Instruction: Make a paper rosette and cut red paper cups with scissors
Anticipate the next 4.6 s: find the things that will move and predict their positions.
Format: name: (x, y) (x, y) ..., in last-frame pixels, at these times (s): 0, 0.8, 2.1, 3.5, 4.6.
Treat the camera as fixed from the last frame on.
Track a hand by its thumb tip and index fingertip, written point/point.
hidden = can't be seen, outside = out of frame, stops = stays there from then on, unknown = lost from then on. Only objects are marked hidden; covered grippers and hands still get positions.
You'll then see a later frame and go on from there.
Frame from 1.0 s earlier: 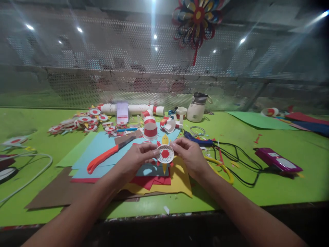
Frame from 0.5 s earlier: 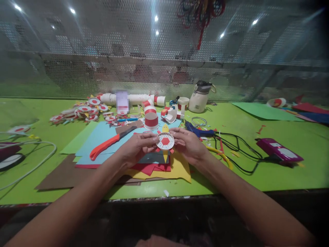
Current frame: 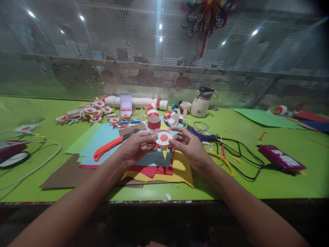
red and white paper cup turtle with yellow head: (164, 139) (163, 137) (168, 143) stops
left hand: (158, 136)/(161, 135) (156, 136)/(158, 135) (169, 144)/(168, 141) (169, 145)/(167, 143) (171, 146)/(172, 141)

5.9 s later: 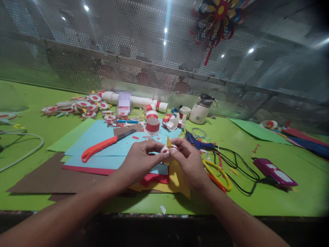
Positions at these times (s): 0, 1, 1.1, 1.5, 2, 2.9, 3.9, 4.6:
red and white paper cup turtle with yellow head: (169, 152) (170, 152) (170, 151) (171, 156) (172, 157) (171, 159) (168, 161) (164, 157)
right hand: (169, 148)/(170, 144) (176, 152)/(174, 145) (176, 152)/(174, 145) (176, 148)/(175, 149) (176, 147)/(177, 150) (175, 151)/(174, 153) (174, 146)/(171, 151) (165, 145)/(167, 150)

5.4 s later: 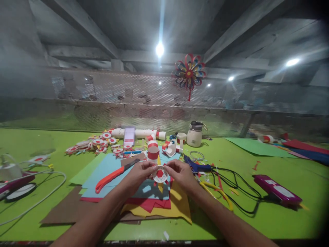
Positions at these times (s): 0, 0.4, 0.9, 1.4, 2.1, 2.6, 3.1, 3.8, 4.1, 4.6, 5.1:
red and white paper cup turtle with yellow head: (160, 174) (162, 177) (165, 173) (165, 171) (166, 170) (164, 169) (164, 170) (167, 174) (165, 170) (157, 157) (156, 159)
left hand: (159, 167)/(160, 171) (161, 170)/(162, 171) (161, 170)/(164, 169) (161, 171)/(165, 166) (160, 172)/(163, 164) (159, 169)/(163, 164) (159, 168)/(163, 166) (162, 173)/(165, 170) (161, 169)/(162, 167) (153, 161)/(153, 159) (152, 163)/(153, 152)
right hand: (164, 167)/(165, 170) (166, 166)/(168, 170) (169, 162)/(171, 166) (173, 163)/(172, 166) (176, 168)/(173, 165) (172, 167)/(171, 163) (171, 164)/(170, 162) (171, 165)/(170, 163) (171, 162)/(169, 163) (164, 166)/(166, 171) (164, 161)/(165, 163)

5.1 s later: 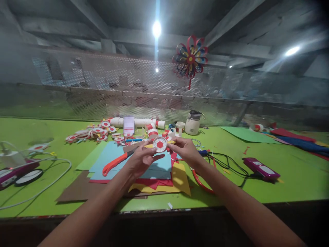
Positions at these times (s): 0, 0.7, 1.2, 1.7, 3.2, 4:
red and white paper cup turtle with yellow head: (160, 145) (162, 156) (163, 157) (155, 146) (153, 144) (157, 145)
left hand: (156, 148)/(156, 138) (164, 156)/(161, 151) (166, 159)/(162, 155) (158, 147)/(156, 143) (156, 144)/(153, 139) (155, 147)/(154, 138)
right hand: (168, 146)/(168, 148) (167, 147)/(167, 149) (168, 147)/(166, 149) (169, 141)/(167, 146) (155, 155)/(156, 160) (154, 155)/(155, 161)

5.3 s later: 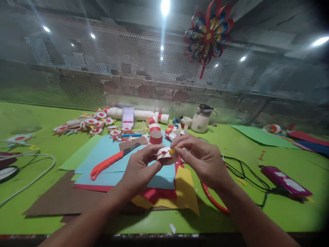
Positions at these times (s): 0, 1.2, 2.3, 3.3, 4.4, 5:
red and white paper cup turtle with yellow head: (166, 156) (166, 154) (174, 166) (175, 175) (172, 159) (174, 163)
left hand: (167, 161)/(169, 151) (166, 160)/(165, 150) (166, 165)/(171, 151) (166, 173)/(174, 158) (168, 159)/(172, 149) (166, 166)/(174, 153)
right hand: (178, 150)/(175, 154) (178, 156)/(175, 152) (186, 161)/(179, 156) (190, 170)/(185, 166) (183, 161)/(180, 159) (182, 168)/(182, 159)

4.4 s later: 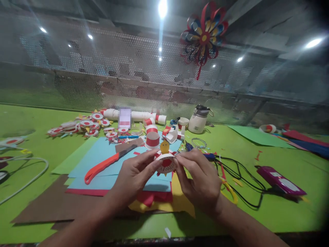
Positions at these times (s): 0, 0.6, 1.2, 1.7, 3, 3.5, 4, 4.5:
red and white paper cup turtle with yellow head: (166, 162) (168, 166) (168, 166) (158, 153) stops
left hand: (162, 162)/(166, 151) (160, 169)/(168, 156) (161, 171)/(169, 156) (152, 152)/(156, 147) (149, 149)/(157, 146) stops
right hand: (177, 164)/(174, 162) (176, 171)/(175, 162) (176, 168)/(175, 162) (168, 167)/(166, 155) (160, 170)/(159, 176) stops

